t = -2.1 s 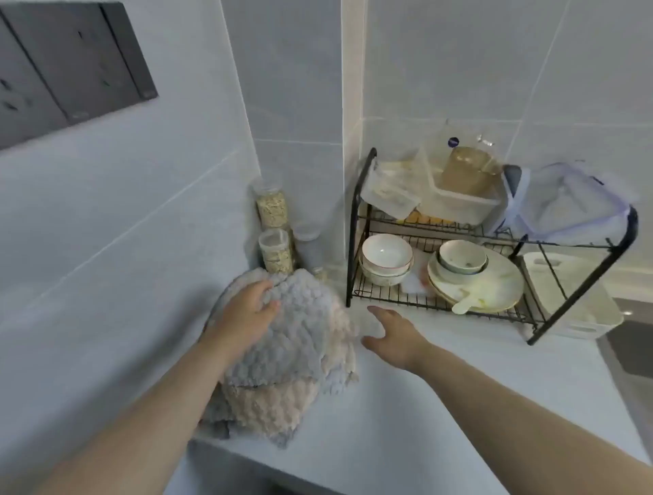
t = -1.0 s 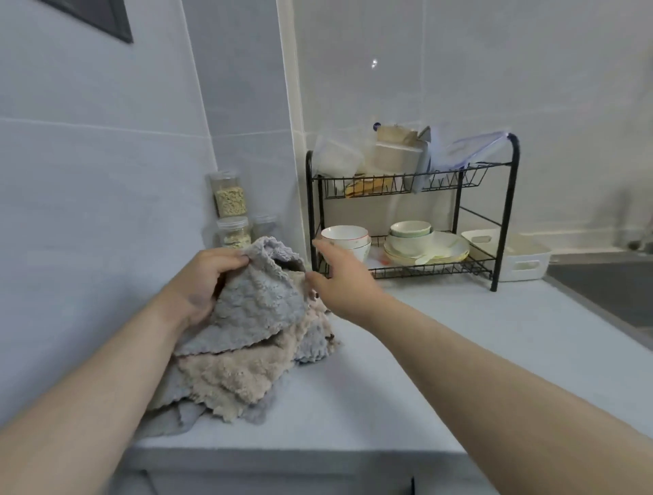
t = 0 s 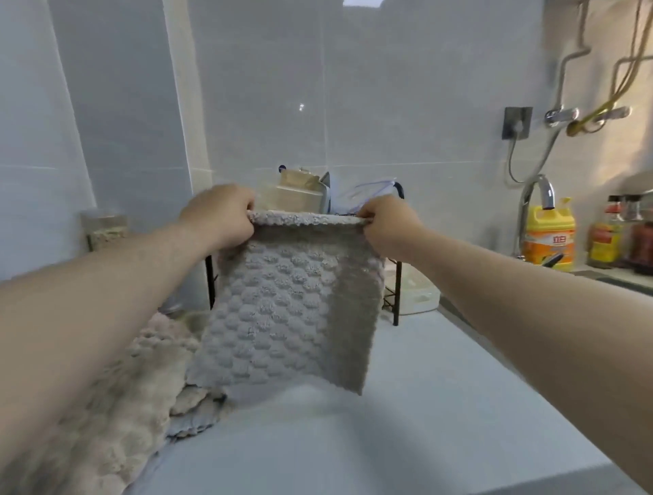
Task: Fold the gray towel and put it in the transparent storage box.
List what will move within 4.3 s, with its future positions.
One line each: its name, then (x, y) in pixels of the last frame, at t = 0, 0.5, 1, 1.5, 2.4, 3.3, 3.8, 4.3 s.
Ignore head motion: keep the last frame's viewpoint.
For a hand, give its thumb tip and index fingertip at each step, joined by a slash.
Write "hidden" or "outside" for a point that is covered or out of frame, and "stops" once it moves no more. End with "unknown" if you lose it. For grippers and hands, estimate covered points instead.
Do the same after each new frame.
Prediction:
gray textured towel: (293, 304) (338, 354) (339, 418) (346, 420) (360, 439) (353, 435) (394, 424) (359, 423)
left hand: (237, 222)/(248, 218) (275, 384)/(274, 383) (326, 465)/(309, 399) (275, 344)/(271, 350) (266, 448)/(265, 443) (300, 443)/(294, 395) (313, 435)/(309, 390) (318, 433)/(313, 395)
right hand: (375, 224)/(359, 227) (407, 365)/(402, 363) (384, 430)/(385, 399) (399, 341)/(401, 342) (467, 429)/(456, 430) (433, 385)/(444, 388) (481, 387)/(479, 387) (377, 373)/(383, 364)

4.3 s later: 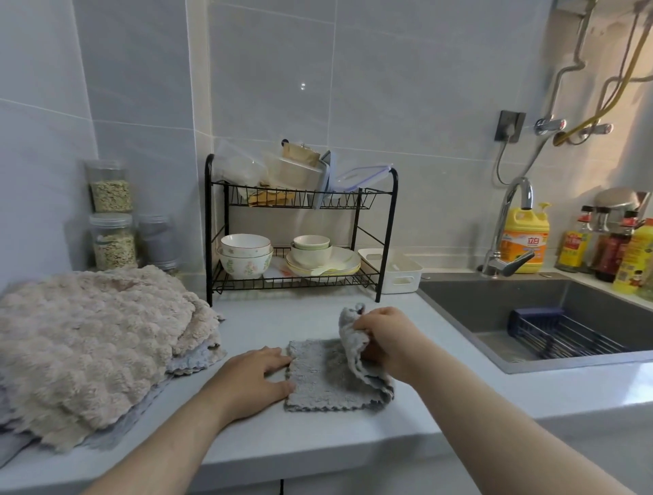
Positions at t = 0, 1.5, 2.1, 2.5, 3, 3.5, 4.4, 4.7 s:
gray textured towel: (335, 369) (330, 378) (326, 347) (333, 341) (341, 344) (338, 345) (337, 328) (339, 331)
left hand: (297, 378)/(294, 348) (322, 337)/(313, 310) (305, 326)/(308, 330) (304, 327)/(305, 328) (309, 338)/(312, 329) (319, 329)/(309, 330) (310, 327)/(304, 298) (311, 328)/(310, 303)
right hand: (354, 331)/(361, 324) (345, 357)/(344, 352) (355, 352)/(356, 340) (360, 346)/(361, 341) (368, 339)/(363, 327) (371, 334)/(369, 342) (366, 334)/(369, 309) (368, 334)/(367, 312)

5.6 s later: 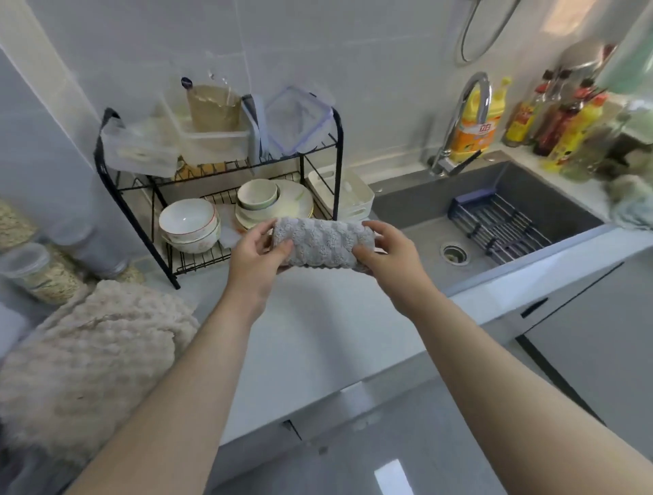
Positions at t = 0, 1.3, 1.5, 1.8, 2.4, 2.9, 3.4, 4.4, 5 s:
gray textured towel: (322, 243) outside outside outside outside outside outside outside hidden
left hand: (291, 241)/(281, 218) outside outside outside outside outside outside outside outside
right hand: (355, 250)/(357, 228) outside outside outside outside outside outside outside outside

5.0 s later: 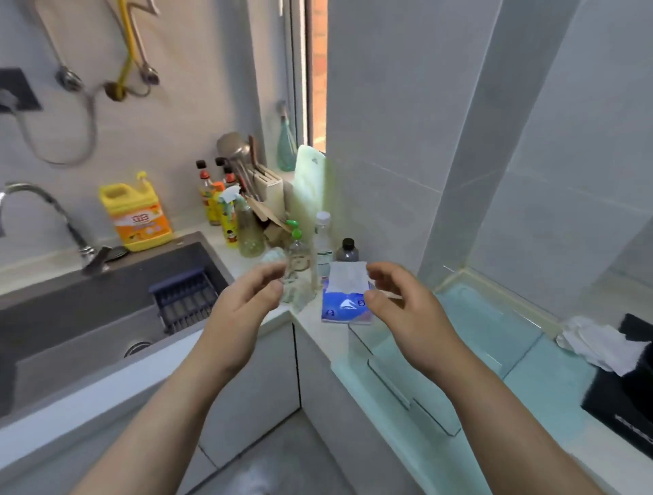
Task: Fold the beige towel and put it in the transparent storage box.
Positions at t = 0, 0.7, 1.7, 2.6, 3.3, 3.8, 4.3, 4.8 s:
right hand: (365, 290)/(363, 263) outside outside outside outside outside outside outside

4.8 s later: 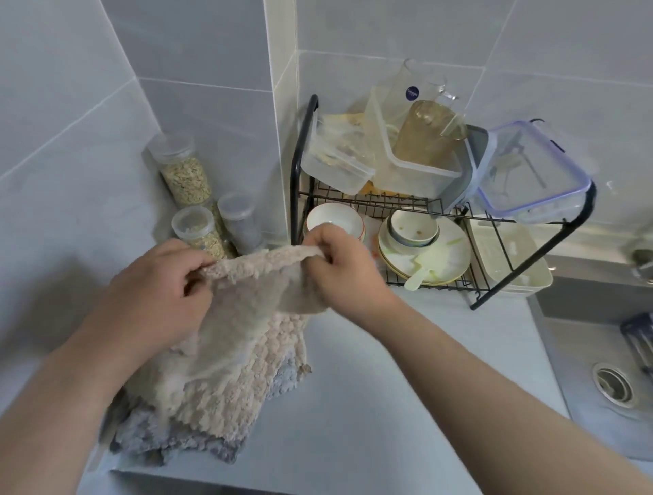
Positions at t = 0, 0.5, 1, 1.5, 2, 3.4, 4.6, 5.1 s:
beige textured towel: (240, 311) (479, 325) (441, 415) (427, 393) (433, 386) (441, 430) (486, 394) (467, 384)
left hand: (201, 280)/(215, 275) (396, 284)/(398, 293) (399, 414)/(397, 398) (370, 325)/(365, 309) (372, 319)/(379, 314) (349, 460)/(357, 447) (418, 406)/(403, 356) (404, 390)/(388, 361)
right hand: (312, 256)/(302, 255) (505, 291)/(508, 297) (472, 427)/(457, 412) (483, 339)/(478, 324) (480, 331)/(475, 327) (501, 492)/(500, 470) (534, 381)/(531, 378) (466, 366)/(457, 338)

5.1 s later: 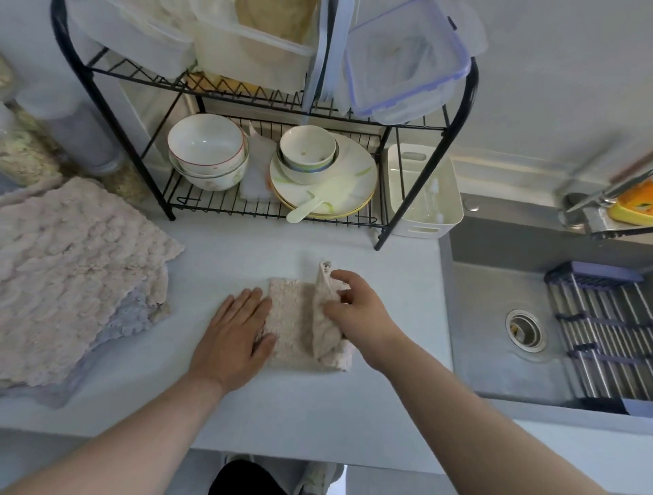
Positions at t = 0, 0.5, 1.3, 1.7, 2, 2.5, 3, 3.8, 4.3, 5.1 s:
beige textured towel: (311, 322) (298, 323) (323, 319) (333, 309) (316, 305) (239, 293) (326, 243) hidden hidden hidden
left hand: (270, 331)/(265, 301) (262, 334)/(264, 302) (300, 312)/(282, 255) (326, 321)/(326, 281) (278, 311)/(289, 273) (202, 239)/(197, 259) (286, 236)/(292, 167) unknown
right hand: (328, 304)/(327, 275) (327, 294)/(314, 287) (337, 313)/(338, 300) (381, 286)/(352, 290) (353, 316)/(342, 289) (305, 259)/(300, 283) (371, 278)/(415, 241) unknown

